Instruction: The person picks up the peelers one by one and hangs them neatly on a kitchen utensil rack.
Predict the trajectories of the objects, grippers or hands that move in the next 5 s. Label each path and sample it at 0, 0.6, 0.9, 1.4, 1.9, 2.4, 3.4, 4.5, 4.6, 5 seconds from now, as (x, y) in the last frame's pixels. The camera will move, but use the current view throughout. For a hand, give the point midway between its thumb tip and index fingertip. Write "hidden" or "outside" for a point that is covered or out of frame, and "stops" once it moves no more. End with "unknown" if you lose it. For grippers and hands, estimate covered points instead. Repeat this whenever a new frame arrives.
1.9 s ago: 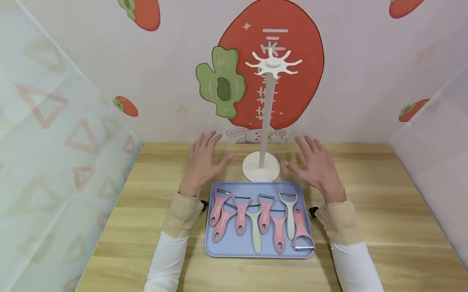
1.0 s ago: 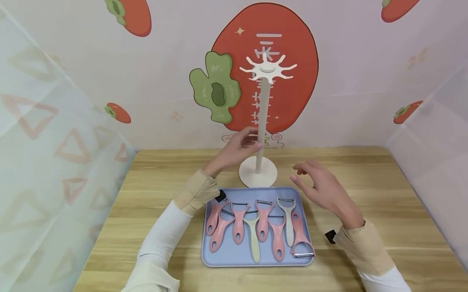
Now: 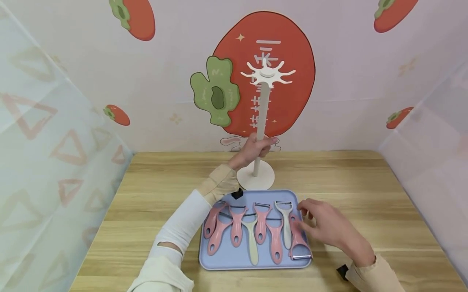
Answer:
pink peeler: (297, 238) (295, 231) (296, 231) (294, 229) (293, 231) (298, 225) (304, 186) (304, 135) (303, 131) (299, 116)
right hand: (293, 219) (294, 233) (293, 234) (293, 232) (293, 233) (296, 226) (303, 188) (303, 133) (302, 129) (299, 112)

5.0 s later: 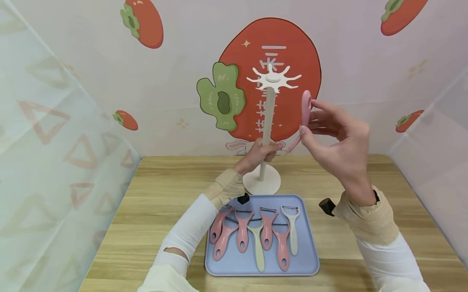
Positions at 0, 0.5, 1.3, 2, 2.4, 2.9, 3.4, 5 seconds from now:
pink peeler: (305, 120) (305, 109) (294, 105) (288, 106) stops
right hand: (305, 116) (303, 107) (292, 102) (285, 103) (284, 105) (287, 109) (289, 130) (290, 213)

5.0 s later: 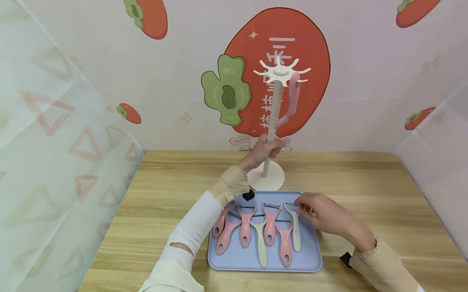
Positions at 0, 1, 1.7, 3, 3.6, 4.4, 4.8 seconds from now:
white peeler: (295, 225) (297, 225) (307, 209) (321, 160) (327, 141) (324, 116) (323, 104)
right hand: (294, 211) (295, 225) (303, 212) (317, 166) (321, 144) (318, 120) (319, 106)

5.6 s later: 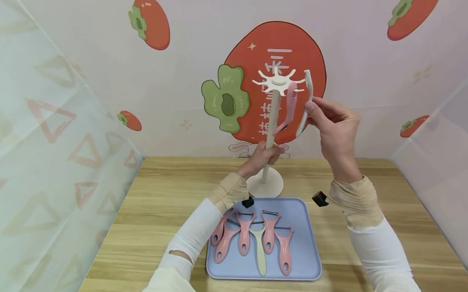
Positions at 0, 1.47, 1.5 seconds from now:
white peeler: (309, 101) (297, 107) (297, 107)
right hand: (308, 101) (297, 105) unknown

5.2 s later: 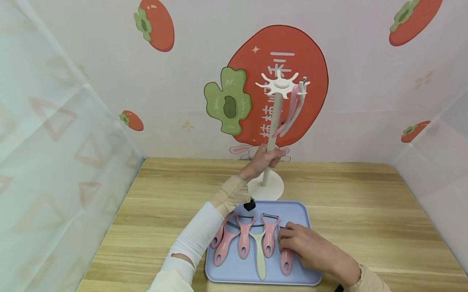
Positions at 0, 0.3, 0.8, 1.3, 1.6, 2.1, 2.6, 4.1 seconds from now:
pink peeler: (286, 255) (287, 254) (288, 234) (298, 195) (306, 170) (311, 136) (314, 118) (303, 81)
right hand: (282, 252) (282, 249) (288, 233) (298, 199) (304, 174) (309, 140) (311, 122) (299, 92)

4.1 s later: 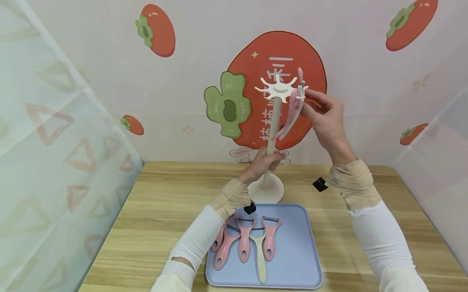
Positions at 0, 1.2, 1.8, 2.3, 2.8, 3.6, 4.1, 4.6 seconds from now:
left hand: (275, 160) (276, 159) (275, 160) (275, 160) (275, 160) (275, 160) (276, 160) (263, 163)
right hand: (297, 96) (295, 99) (294, 100) (292, 102) (292, 107) (290, 128) (282, 137) (271, 144)

